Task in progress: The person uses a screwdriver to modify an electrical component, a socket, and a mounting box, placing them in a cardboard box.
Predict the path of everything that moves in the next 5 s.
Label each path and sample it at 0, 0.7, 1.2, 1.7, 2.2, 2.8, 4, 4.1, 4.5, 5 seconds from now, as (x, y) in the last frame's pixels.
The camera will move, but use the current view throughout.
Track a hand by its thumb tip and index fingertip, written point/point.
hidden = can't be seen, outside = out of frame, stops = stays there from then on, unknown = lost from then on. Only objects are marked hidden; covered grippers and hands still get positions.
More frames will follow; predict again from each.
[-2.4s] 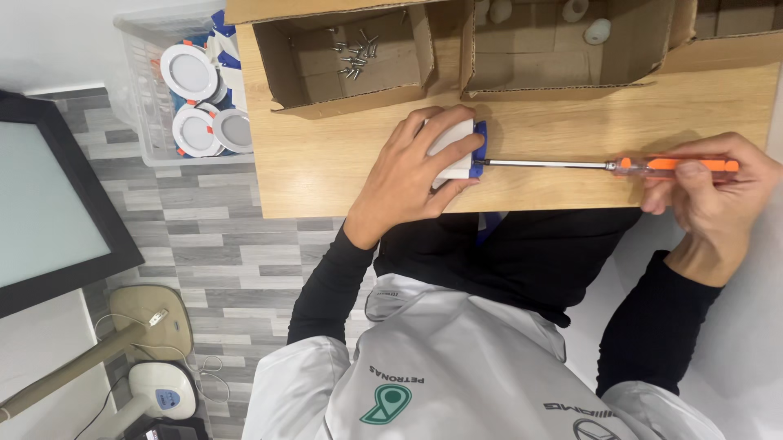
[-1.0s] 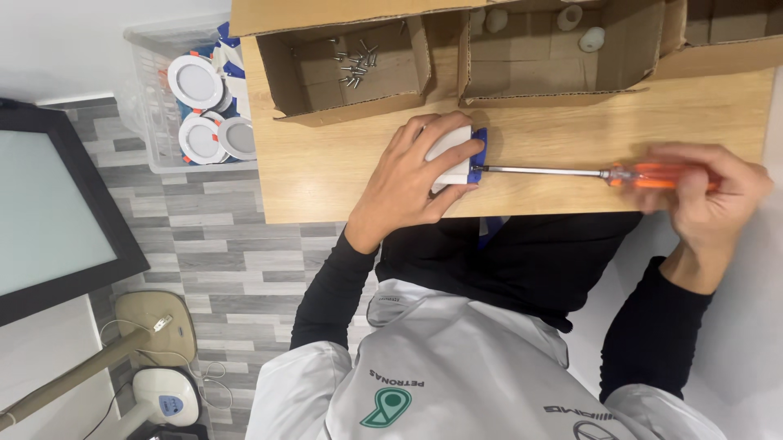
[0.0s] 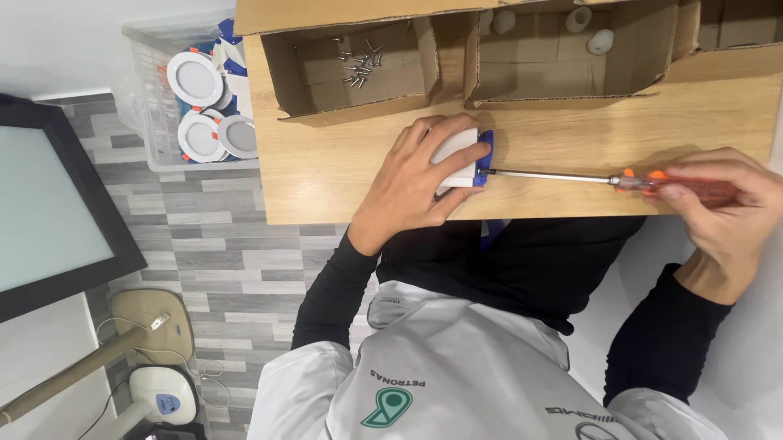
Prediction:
orange-handled screwdriver: (614, 181) (614, 182) (615, 179) (615, 183) (612, 183) (618, 180) (618, 179) (620, 179) (627, 176) (636, 165)
small silver screw: hidden hidden hidden hidden hidden hidden (482, 170) (482, 169) (489, 164) (396, 97)
left hand: (482, 183)/(486, 150) (483, 185)/(484, 150) (474, 178)/(484, 151) (474, 176)/(484, 152) (474, 175)/(483, 149) (474, 176)/(486, 143) (476, 171)/(483, 142) (479, 168)/(483, 142) (488, 165)/(488, 159) (403, 105)/(385, 100)
right hand: (657, 185)/(674, 163) (667, 183)/(691, 161) (675, 211)/(686, 150) (662, 191)/(682, 178) (682, 167)/(660, 175) (661, 195)/(691, 168) (671, 189)/(681, 178) (675, 191)/(686, 183) (681, 190)/(693, 182) (672, 189)/(701, 177)

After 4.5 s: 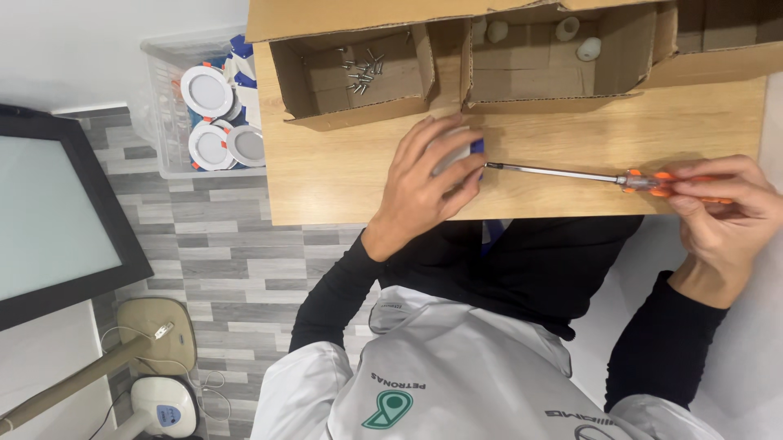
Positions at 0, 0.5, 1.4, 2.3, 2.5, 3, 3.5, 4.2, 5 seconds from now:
orange-handled screwdriver: (619, 180) (628, 169) (633, 180) (621, 179) (617, 182) (607, 187) stops
small silver screw: (483, 165) (394, 101) hidden hidden hidden hidden hidden hidden hidden
left hand: (482, 166)/(482, 161) (401, 110)/(384, 104) (480, 178)/(460, 125) (487, 184)/(471, 165) (484, 183)/(472, 165) (485, 180)/(489, 161) (482, 176)/(490, 161) stops
right hand: (671, 192)/(683, 185) (663, 192)/(690, 179) (723, 188)/(725, 175) (705, 192)/(714, 177) (702, 193)/(707, 177) (675, 194)/(670, 179) (669, 224)/(665, 179) (641, 202)/(672, 187) (640, 212)/(662, 166)

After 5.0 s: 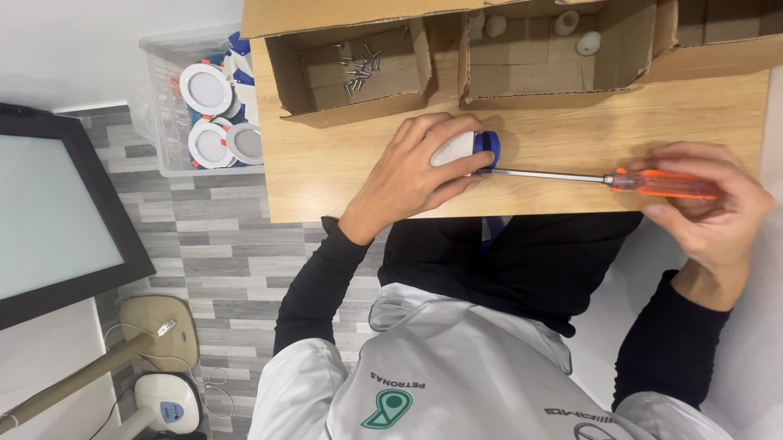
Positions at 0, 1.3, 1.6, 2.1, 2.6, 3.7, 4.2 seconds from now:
orange-handled screwdriver: (606, 180) (609, 182) (608, 187) (608, 183) (612, 182) (623, 189) (625, 190)
right hand: (643, 207)/(665, 160) (642, 200)/(676, 170) (661, 182)/(664, 173) (671, 167)/(662, 162) (648, 197)/(677, 168) (668, 201)/(683, 186) (675, 208)/(693, 190)

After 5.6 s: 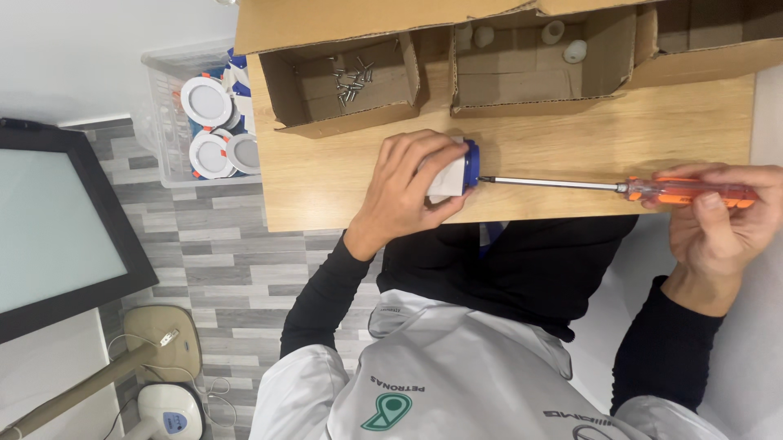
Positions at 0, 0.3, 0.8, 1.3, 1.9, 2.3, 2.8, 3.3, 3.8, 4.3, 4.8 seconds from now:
orange-handled screwdriver: (620, 187) (617, 188) (611, 190) (611, 189) (603, 190) (601, 196) (598, 197) (598, 194) (596, 195) (595, 200) (596, 192)
left hand: (475, 184)/(462, 149) (474, 192)/(465, 168) (475, 194)/(474, 171) (476, 192)/(477, 170) (472, 193)/(483, 169) (471, 191)/(482, 169) (471, 191)/(485, 172) (473, 190)/(482, 173) (468, 188)/(481, 176) (464, 188)/(478, 181) (464, 188)/(476, 181)
right hand: (704, 192)/(717, 178) (700, 191)/(710, 178) (690, 191)/(701, 179) (688, 189)/(700, 177) (694, 189)/(674, 178) (655, 211)/(669, 194) (659, 187)/(648, 185) (645, 222)/(655, 194) (636, 202)/(650, 195) (657, 184)/(651, 192) (635, 209)/(657, 179)

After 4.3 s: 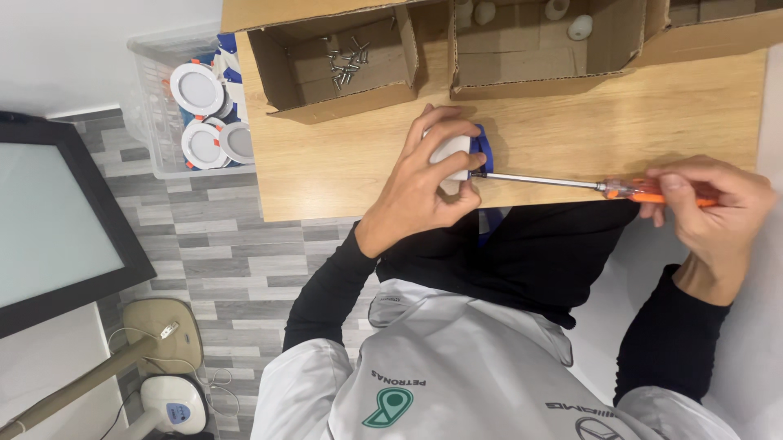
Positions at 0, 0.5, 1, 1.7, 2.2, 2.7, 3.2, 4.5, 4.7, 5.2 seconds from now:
orange-handled screwdriver: (599, 186) (601, 178) (604, 175) (608, 171) (607, 165) (605, 166) (609, 167) (604, 129) (598, 128) (580, 121)
left hand: (465, 175)/(480, 167) (465, 175)/(478, 168) (467, 176)/(477, 168) (471, 178)/(477, 169) (473, 179)/(480, 170) (471, 177)/(481, 170) (481, 176)/(481, 169) (367, 87)/(343, 103) (454, 323)/(412, 301) outside
right hand: (665, 168)/(657, 176) (642, 194)/(664, 163) (652, 187)/(677, 173) (649, 189)/(674, 168) (655, 177)/(675, 165) (651, 176)/(675, 164) (663, 169)/(667, 160) (665, 150)/(673, 127) (640, 153)/(654, 123) (632, 135)/(634, 117)

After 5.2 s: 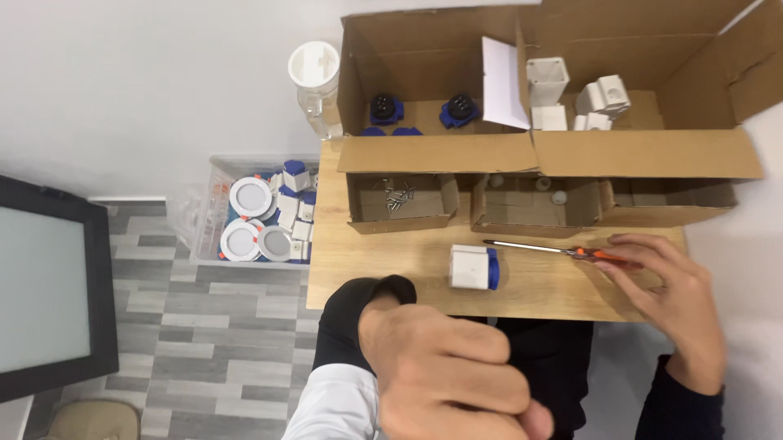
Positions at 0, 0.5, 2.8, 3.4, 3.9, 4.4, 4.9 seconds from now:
blue and black socket: (493, 269) (493, 269) (452, 274) (462, 269) (473, 263) (648, 198) (645, 184)
left hand: (552, 412)/(490, 412) (521, 337)/(469, 367) (530, 311)/(488, 364) (534, 318)/(488, 372) (542, 313)/(499, 363) (615, 167)/(640, 139) (617, 147)/(643, 140)
right hand: (602, 264)/(602, 253) (581, 360)/(560, 330) (470, 286)/(453, 263) (462, 270)/(450, 257) (479, 281)/(462, 253) (606, 235)/(655, 168) (599, 229)/(650, 153)

